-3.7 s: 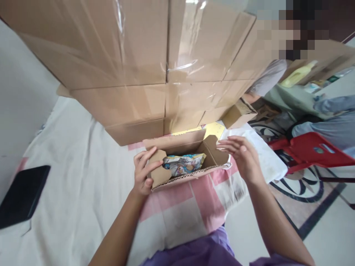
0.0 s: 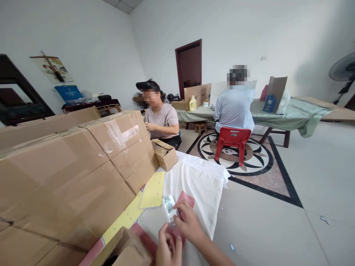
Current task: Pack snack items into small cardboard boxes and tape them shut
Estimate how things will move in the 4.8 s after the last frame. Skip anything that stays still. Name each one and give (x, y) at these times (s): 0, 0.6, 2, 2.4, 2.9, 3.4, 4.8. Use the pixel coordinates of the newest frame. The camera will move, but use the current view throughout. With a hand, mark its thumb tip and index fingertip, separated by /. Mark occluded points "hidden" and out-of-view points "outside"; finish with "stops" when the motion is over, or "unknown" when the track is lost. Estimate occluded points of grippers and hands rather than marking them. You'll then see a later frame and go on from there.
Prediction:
right hand: (177, 218)/(173, 211) (171, 198)/(169, 192) (168, 180)/(162, 195) (166, 183)/(160, 194) (156, 175)/(157, 180) (161, 188)/(159, 197) (161, 187)/(160, 197)

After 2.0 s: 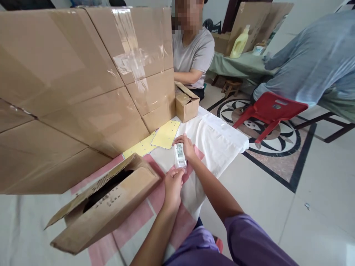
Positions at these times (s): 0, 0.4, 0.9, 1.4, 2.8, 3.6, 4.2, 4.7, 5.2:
left hand: (186, 168)/(184, 173) (187, 167)/(182, 174) (186, 166)/(181, 174) (185, 166)/(180, 175) (185, 166)/(182, 177) (184, 166)/(179, 179) (184, 167)/(183, 175) (185, 167)/(182, 175) (186, 176)/(185, 183)
right hand: (185, 131)/(175, 142) (183, 132)/(174, 140) (176, 122)/(174, 126) (177, 136)/(173, 143) stops

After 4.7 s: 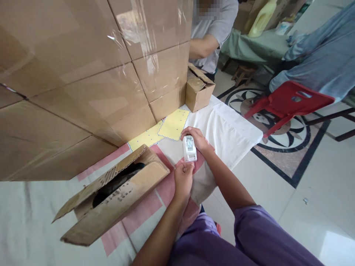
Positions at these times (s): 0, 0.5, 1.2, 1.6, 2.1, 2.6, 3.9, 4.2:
small cardboard box with handwriting: (115, 192) (115, 192) (115, 192) (115, 192) (126, 191) (131, 179) (128, 183) (125, 183)
strip of clear tape: hidden (193, 163) (179, 196) (174, 209) (166, 205) (140, 168) (144, 154) (146, 153)
left hand: (197, 161)/(193, 168) (197, 169)/(196, 177) (180, 203)/(185, 192) (169, 222)/(172, 201) (110, 232)/(96, 213) (149, 186)/(136, 169) (150, 184)/(153, 167) (155, 183)/(151, 166)
right hand: (189, 126)/(183, 134) (189, 127)/(184, 133) (191, 204)/(183, 192) (177, 217)/(176, 205) (170, 206)/(177, 192) (138, 167)/(137, 151) (144, 158)/(133, 149) (146, 157)/(136, 148)

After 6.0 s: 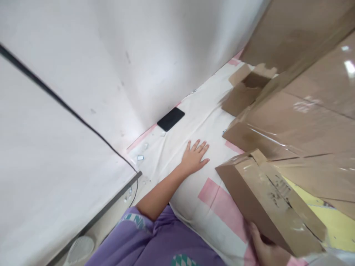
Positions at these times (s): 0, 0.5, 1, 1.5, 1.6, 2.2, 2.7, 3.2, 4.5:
small cardboard box with handwriting: hidden hidden (268, 200) (274, 202) (274, 202) (273, 201) (270, 193) (269, 192) (267, 194)
small blue-edged label sticker: (163, 134) (166, 137) (170, 142) outside outside (280, 235) (276, 226) (268, 222) (260, 221)
left hand: (209, 160)/(209, 147) (164, 136)/(161, 137) (166, 141)/(167, 144) outside outside (254, 185)/(258, 165) (257, 179)/(254, 159) (259, 181)/(256, 159) (260, 234)/(264, 198)

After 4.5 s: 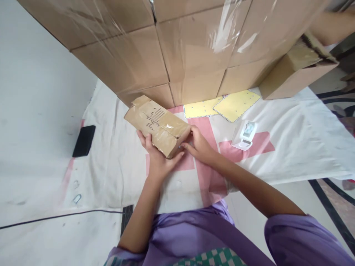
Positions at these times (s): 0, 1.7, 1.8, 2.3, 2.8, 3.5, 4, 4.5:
small cardboard box with handwriting: (158, 126) (266, 120) (314, 131) (323, 110) (333, 93) (243, 77) stops
open plain cardboard box: hidden hidden hidden hidden hidden (85, 68) (99, 70) (93, 67)
left hand: (185, 154)/(150, 132) (261, 167)/(259, 128) (291, 174)/(305, 133) (315, 143)/(321, 111) (175, 126)/(179, 129) (104, 84)/(88, 84) (93, 88)/(95, 83) (85, 85)/(88, 81)
right hand: (183, 143)/(183, 128) (279, 167)/(304, 145) (309, 175)/(339, 158) (327, 142)/(339, 134) (298, 110)/(288, 113) (100, 88)/(105, 78) (116, 87)/(117, 74) (110, 85)/(109, 80)

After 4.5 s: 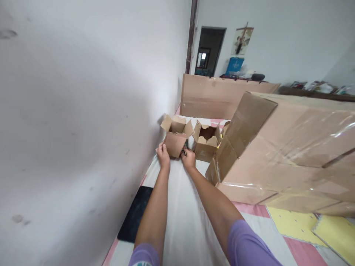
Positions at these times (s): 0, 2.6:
right hand: (182, 152)/(181, 147) outside

